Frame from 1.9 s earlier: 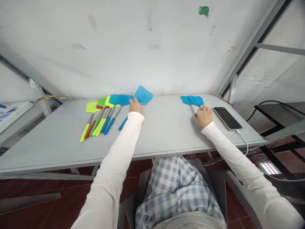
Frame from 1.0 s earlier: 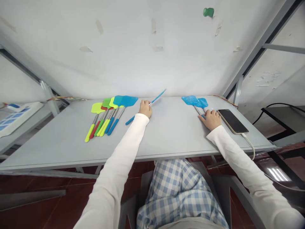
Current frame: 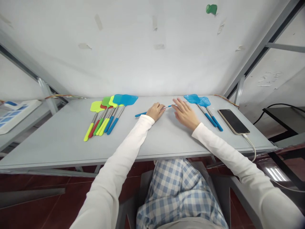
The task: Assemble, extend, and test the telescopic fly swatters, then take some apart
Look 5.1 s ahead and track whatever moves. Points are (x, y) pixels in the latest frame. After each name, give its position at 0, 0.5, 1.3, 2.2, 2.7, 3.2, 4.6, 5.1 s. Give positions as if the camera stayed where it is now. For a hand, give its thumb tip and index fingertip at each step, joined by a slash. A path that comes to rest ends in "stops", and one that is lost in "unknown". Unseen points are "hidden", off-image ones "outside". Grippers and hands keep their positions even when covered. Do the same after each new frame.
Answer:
blue telescopic fly swatter: (165, 108) (169, 102) (176, 107) (175, 102) (181, 101) (178, 108) (168, 108) (170, 109)
left hand: (165, 110)/(165, 108) (164, 105)/(164, 105) (170, 112)/(165, 111) (145, 107)/(143, 109) (148, 106)/(146, 107) (165, 107)/(161, 109) (164, 106)/(159, 109) (168, 111)/(164, 110)
right hand: (177, 112)/(172, 106) (180, 101)/(177, 101) (175, 108)/(177, 109) (192, 100)/(194, 103) (198, 94)/(200, 99) (177, 104)/(180, 108) (175, 107)/(176, 108) (174, 109)/(175, 108)

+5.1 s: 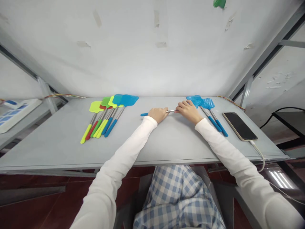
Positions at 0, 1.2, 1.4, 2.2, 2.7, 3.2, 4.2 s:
blue telescopic fly swatter: (172, 111) (189, 106) (184, 110) (178, 104) (181, 103) (173, 105) (175, 105)
left hand: (169, 113)/(165, 112) (174, 111)/(171, 108) (173, 113)/(172, 111) (148, 107)/(145, 110) (151, 107)/(149, 109) (147, 104)/(146, 107) (156, 103)/(153, 105)
right hand: (175, 111)/(177, 110) (184, 103)/(187, 108) (177, 107)/(181, 112) (193, 98)/(197, 104) (196, 98)/(199, 102) (194, 103)/(196, 106) (187, 101)/(191, 106)

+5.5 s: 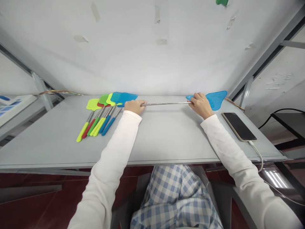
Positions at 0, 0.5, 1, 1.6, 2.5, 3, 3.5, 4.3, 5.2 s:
blue telescopic fly swatter: (171, 103) (168, 104) (166, 108) (170, 111) (170, 114) (170, 112) (171, 102) (178, 103) (160, 100)
left hand: (146, 103)/(142, 105) (141, 103)/(139, 104) (140, 104)/(139, 106) (158, 110)/(157, 112) (167, 114)/(165, 114) (168, 114)/(166, 113) (154, 105)/(151, 106) (153, 103)/(148, 107) (124, 100)/(121, 106)
right hand: (188, 101)/(190, 104) (195, 99)/(197, 100) (191, 105)/(191, 109) (186, 108)/(184, 112) (176, 114)/(171, 105) (175, 113)/(173, 112) (188, 101)/(185, 100) (184, 99)/(188, 105) (208, 94)/(205, 92)

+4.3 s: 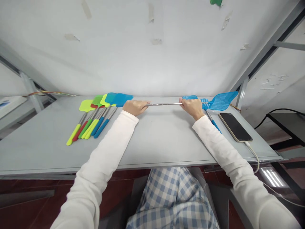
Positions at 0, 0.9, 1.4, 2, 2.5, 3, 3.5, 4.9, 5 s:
blue telescopic fly swatter: (174, 104) (156, 100) (160, 102) (168, 106) (167, 109) (168, 113) (160, 107) (146, 98) (152, 101)
left hand: (148, 104)/(143, 108) (118, 101)/(115, 107) (119, 100)/(118, 106) (147, 103)/(144, 107) (156, 105)/(152, 111) (164, 109)/(160, 115) (156, 105)/(152, 109) (153, 95)/(154, 101) (157, 100)/(159, 105)
right hand: (180, 100)/(184, 106) (204, 95)/(202, 93) (205, 97)/(204, 103) (192, 103)/(189, 107) (184, 105)/(181, 110) (173, 109)/(170, 113) (172, 108)/(173, 92) (168, 108)/(169, 109) (165, 111)/(167, 113)

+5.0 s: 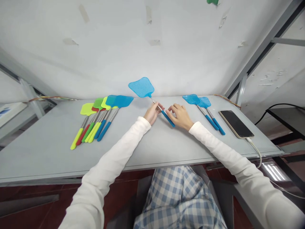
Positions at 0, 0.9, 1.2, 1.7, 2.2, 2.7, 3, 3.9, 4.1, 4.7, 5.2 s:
blue telescopic fly swatter: (154, 102) (193, 115) (195, 116) (197, 118) stops
blue telescopic fly swatter: (115, 114) (113, 114) (120, 118) (158, 115) (162, 110) (156, 107) (135, 109) (147, 114) (148, 115) (157, 116) (157, 116)
left hand: (157, 101)/(160, 106) (122, 107)/(117, 102) (126, 109)/(125, 106) (166, 113)/(165, 111) (165, 112)/(164, 109) (155, 109)/(156, 108) (142, 107)/(142, 105) (155, 114)/(156, 113) (156, 115)/(156, 114) (159, 116)/(159, 115) (160, 116)/(161, 116)
right hand: (167, 111)/(169, 113) (193, 120)/(199, 123) (196, 119)/(201, 119) (171, 110)/(166, 106) (173, 107)/(171, 105) (180, 102)/(177, 103) (178, 100)/(174, 101) (171, 122)/(170, 111) (168, 121)/(171, 109) (170, 108)/(170, 107) (171, 106)/(171, 108)

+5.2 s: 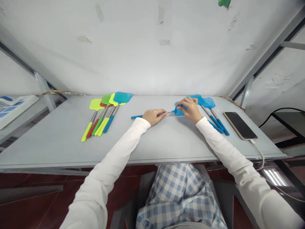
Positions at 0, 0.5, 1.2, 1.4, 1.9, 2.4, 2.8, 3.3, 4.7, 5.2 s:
blue telescopic fly swatter: (165, 113) (164, 112) (163, 112) (163, 112) (162, 111) (165, 111) (169, 110) (170, 110) (188, 97) (183, 105)
left hand: (166, 114)/(166, 114) (166, 113)/(167, 112) (166, 113)/(166, 111) (167, 113)/(166, 110) (163, 111)/(166, 110) (167, 111)/(168, 109) (163, 113)/(163, 112) (166, 113)/(164, 111) (139, 102)/(138, 106) (145, 101)/(149, 101)
right hand: (177, 105)/(176, 107) (177, 104)/(174, 107) (176, 104)/(174, 107) (176, 103)/(176, 104) (180, 104)/(181, 104) (182, 104)/(183, 104) (190, 102)/(189, 102) (175, 113)/(171, 108) (198, 101)/(197, 103) (187, 105)/(189, 105)

